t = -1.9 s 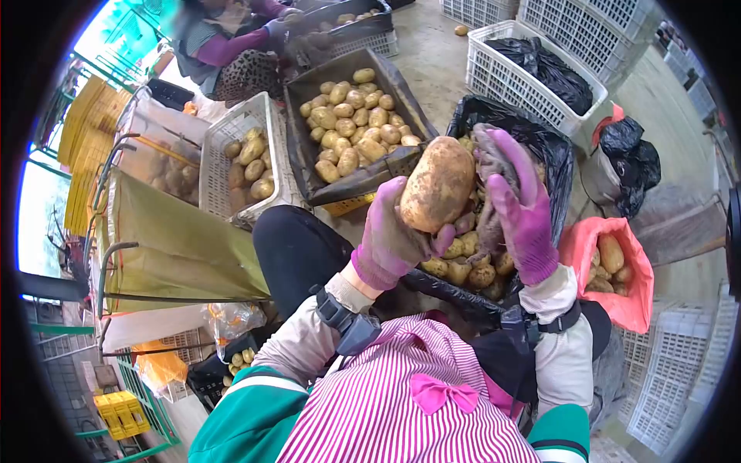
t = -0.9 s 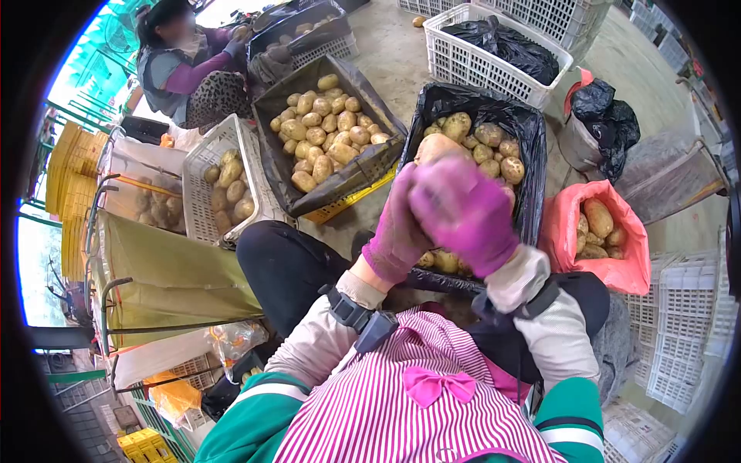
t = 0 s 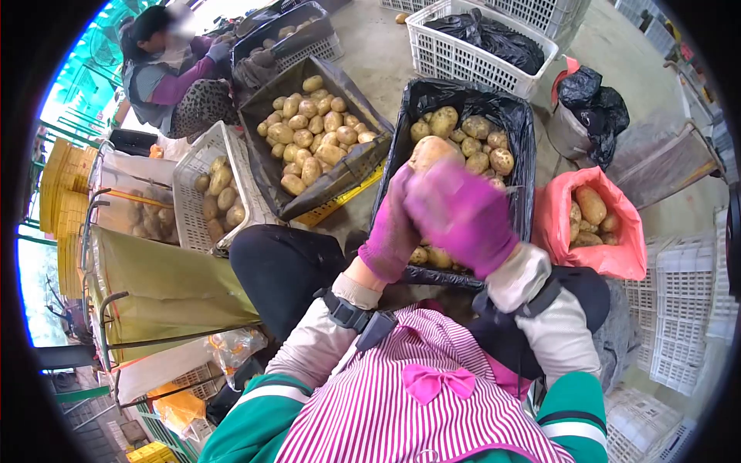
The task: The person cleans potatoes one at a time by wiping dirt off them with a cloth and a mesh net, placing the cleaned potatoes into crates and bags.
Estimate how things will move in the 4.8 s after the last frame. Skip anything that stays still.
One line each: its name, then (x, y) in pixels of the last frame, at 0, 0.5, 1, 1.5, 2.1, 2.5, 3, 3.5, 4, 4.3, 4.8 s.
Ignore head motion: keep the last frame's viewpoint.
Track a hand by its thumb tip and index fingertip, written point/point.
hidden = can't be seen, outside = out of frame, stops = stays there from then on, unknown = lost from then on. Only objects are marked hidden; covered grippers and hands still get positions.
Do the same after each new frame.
large oblong potato: (433, 160) (424, 167) (455, 207) (385, 116) (406, 115) (444, 145) (382, 128) (416, 106) (459, 168) (458, 178) (456, 192)
orange mesh net bag: hidden hidden (534, 303) (534, 303) (529, 285) (565, 328) (528, 176) (481, 157) (494, 100) (403, 133) (481, 100)
left hand: (432, 198)/(421, 162) (427, 199)/(413, 149) (443, 215)/(447, 154) (351, 95)/(392, 93) (380, 95)/(413, 102) (401, 110)/(452, 121) (410, 166)/(398, 115) (432, 136)/(394, 96) (460, 147)/(465, 127) (426, 144)/(446, 128) (452, 159)/(454, 144)
right hand: (423, 202)/(424, 192) (478, 139)/(490, 122) (527, 154)/(533, 142) (528, 324)/(534, 315) (533, 296)/(536, 295) (582, 334)/(587, 325) (578, 197)/(578, 167) (489, 154)/(491, 134) (487, 124)/(496, 114) (436, 147)/(454, 125) (486, 130)/(493, 117)

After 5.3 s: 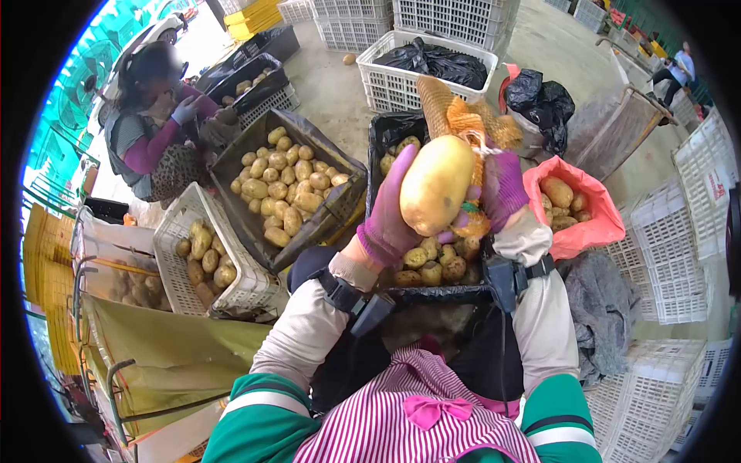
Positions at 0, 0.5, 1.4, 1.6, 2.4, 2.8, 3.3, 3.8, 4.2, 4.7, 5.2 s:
large oblong potato: (437, 185) (435, 191) (415, 167) (446, 193) (308, 165) stops
orange mesh net bag: (467, 133) (459, 106) (488, 121) (429, 124) (444, 162) (478, 130) (439, 163) (470, 149) (538, 162) (536, 162) (445, 138)
left hand: (431, 166)/(467, 166) (414, 173)/(453, 168) (431, 196)/(420, 154) (414, 169)/(429, 159) (416, 149)/(416, 133) (415, 142)/(415, 133) (427, 135)/(434, 138) (425, 134)/(420, 126) (464, 203)/(461, 199) (479, 204)/(466, 189) (435, 156)/(437, 123)
right hand: (482, 149)/(481, 137) (459, 137)/(459, 122) (477, 152)/(479, 134) (459, 165)/(455, 146) (476, 174)/(471, 147) (509, 168)/(505, 154) (507, 139)/(510, 120) (501, 144)/(499, 130) (568, 159)/(574, 149) (569, 172)/(577, 159) (482, 198)/(488, 154)

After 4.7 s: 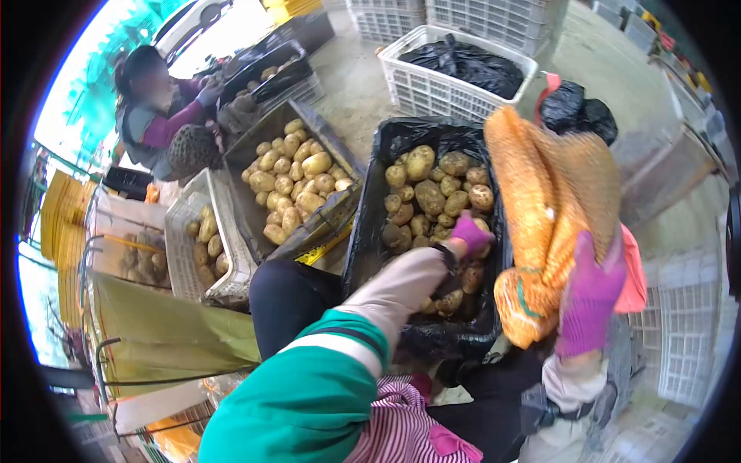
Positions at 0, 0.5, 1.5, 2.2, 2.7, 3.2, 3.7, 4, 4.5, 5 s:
orange mesh net bag: (550, 208) (401, 181) (405, 142) (405, 125) (448, 152) (408, 156) (430, 234) (429, 245) (460, 227) (507, 243)
oval yellow potato: (479, 231) (468, 230) (406, 220) (404, 189) (398, 192) (382, 196) (335, 230) (108, 215) hidden hidden
left hand: (488, 233)/(478, 213) (398, 196)/(407, 152) (419, 251)/(420, 180) (393, 171)/(416, 153) (375, 160)/(433, 185) (401, 225)/(380, 165) (305, 208)/(359, 208) (86, 216)/(108, 189) (150, 147)/(167, 138) (465, 243)/(465, 231)
right hand: (588, 235)/(604, 216) (442, 265)/(453, 212) (457, 159)/(444, 153) (412, 205)/(422, 165) (460, 174)/(473, 146) (395, 210)/(412, 171) (444, 201)/(453, 172) (449, 199)/(461, 170) (513, 196)/(531, 167) (561, 237)/(590, 213)

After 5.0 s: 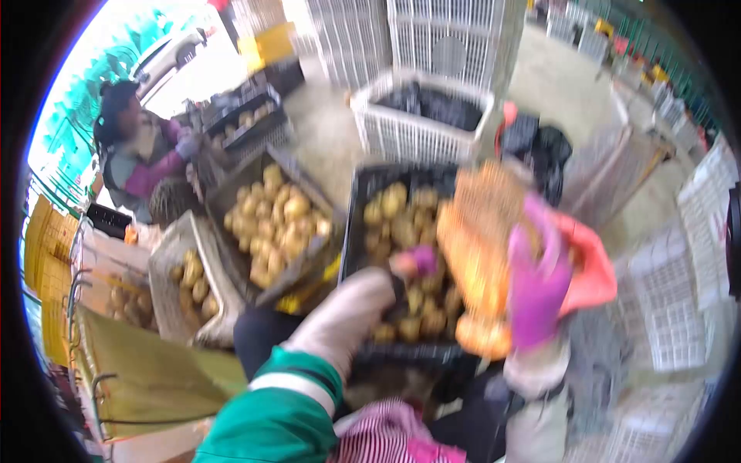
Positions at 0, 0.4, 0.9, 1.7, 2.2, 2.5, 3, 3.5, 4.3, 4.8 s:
orange mesh net bag: (484, 249) (504, 239) (467, 239) (444, 235) (441, 280) (395, 194) (414, 278) (420, 243) (420, 258) (452, 247)
plump yellow potato: hidden (437, 276) (380, 184) (390, 228) (425, 238) (424, 238) (421, 239) (392, 226) (333, 223) hidden
left hand: (443, 268)/(441, 258) (441, 282)/(433, 263) (361, 174)/(395, 172) (370, 199)/(418, 211) (426, 274)/(412, 213) (395, 215)/(410, 197) (413, 226)/(418, 211) (405, 238)/(415, 202) (314, 200)/(355, 209) (441, 310)/(447, 273)
right hand: (525, 237)/(545, 215) (516, 251)/(528, 223) (507, 215)/(524, 185) (470, 191)/(460, 180) (465, 195)/(448, 186) (378, 260)/(369, 241) (442, 216)/(440, 196) (449, 209)/(448, 191) (457, 209)/(454, 197) (492, 215)/(497, 200)

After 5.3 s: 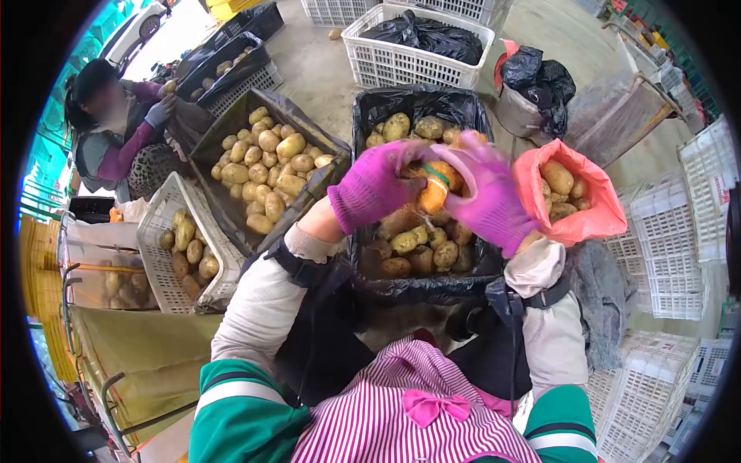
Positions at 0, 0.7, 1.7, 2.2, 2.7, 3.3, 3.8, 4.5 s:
orange mesh net bag: (438, 182) (480, 188) (461, 209) (444, 194) (430, 195) (461, 181) (449, 200) (547, 178)
left hand: (427, 188)/(429, 162) (393, 154)/(382, 152) (453, 192)/(449, 155) (410, 161)/(398, 157) (423, 176)/(420, 166) (412, 163)/(405, 153) (422, 122)/(422, 110) (415, 237)/(404, 229)
right hand: (451, 186)/(442, 147) (497, 144)/(494, 137) (475, 171)/(465, 161) (487, 152)/(488, 149) (437, 172)/(441, 151) (513, 126)/(512, 122) (483, 170)/(485, 162) (635, 156)/(634, 147)

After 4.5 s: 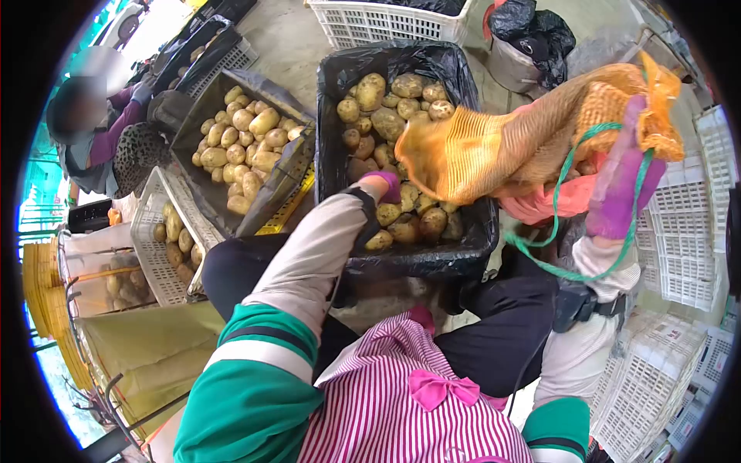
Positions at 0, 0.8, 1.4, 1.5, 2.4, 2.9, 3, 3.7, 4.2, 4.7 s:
orange mesh net bag: (533, 139) (495, 120) (382, 112) (401, 146) (388, 108) (413, 183) (376, 143) (400, 170) (545, 182) (579, 212)
oblong yellow potato: hidden (328, 138) (384, 173) (373, 164) (371, 163) (382, 148) (347, 144) (343, 154) hidden hidden
left hand: (397, 205)/(386, 198) (325, 133)/(363, 106) (373, 146)/(382, 126) (384, 185)/(342, 108) (355, 131)/(398, 140) (397, 199)/(372, 126) (381, 168)/(340, 108) (308, 139)/(339, 105) (330, 131)/(334, 129) (410, 179)/(411, 177)
right hand: (651, 117)/(648, 105) (527, 104)/(535, 84) (378, 127)/(374, 103) (388, 126)/(388, 92) (363, 127)/(372, 108) (400, 114)/(404, 101) (346, 131)/(336, 87) (399, 96)/(402, 72) (704, 167)/(683, 142) (689, 220)/(680, 192)

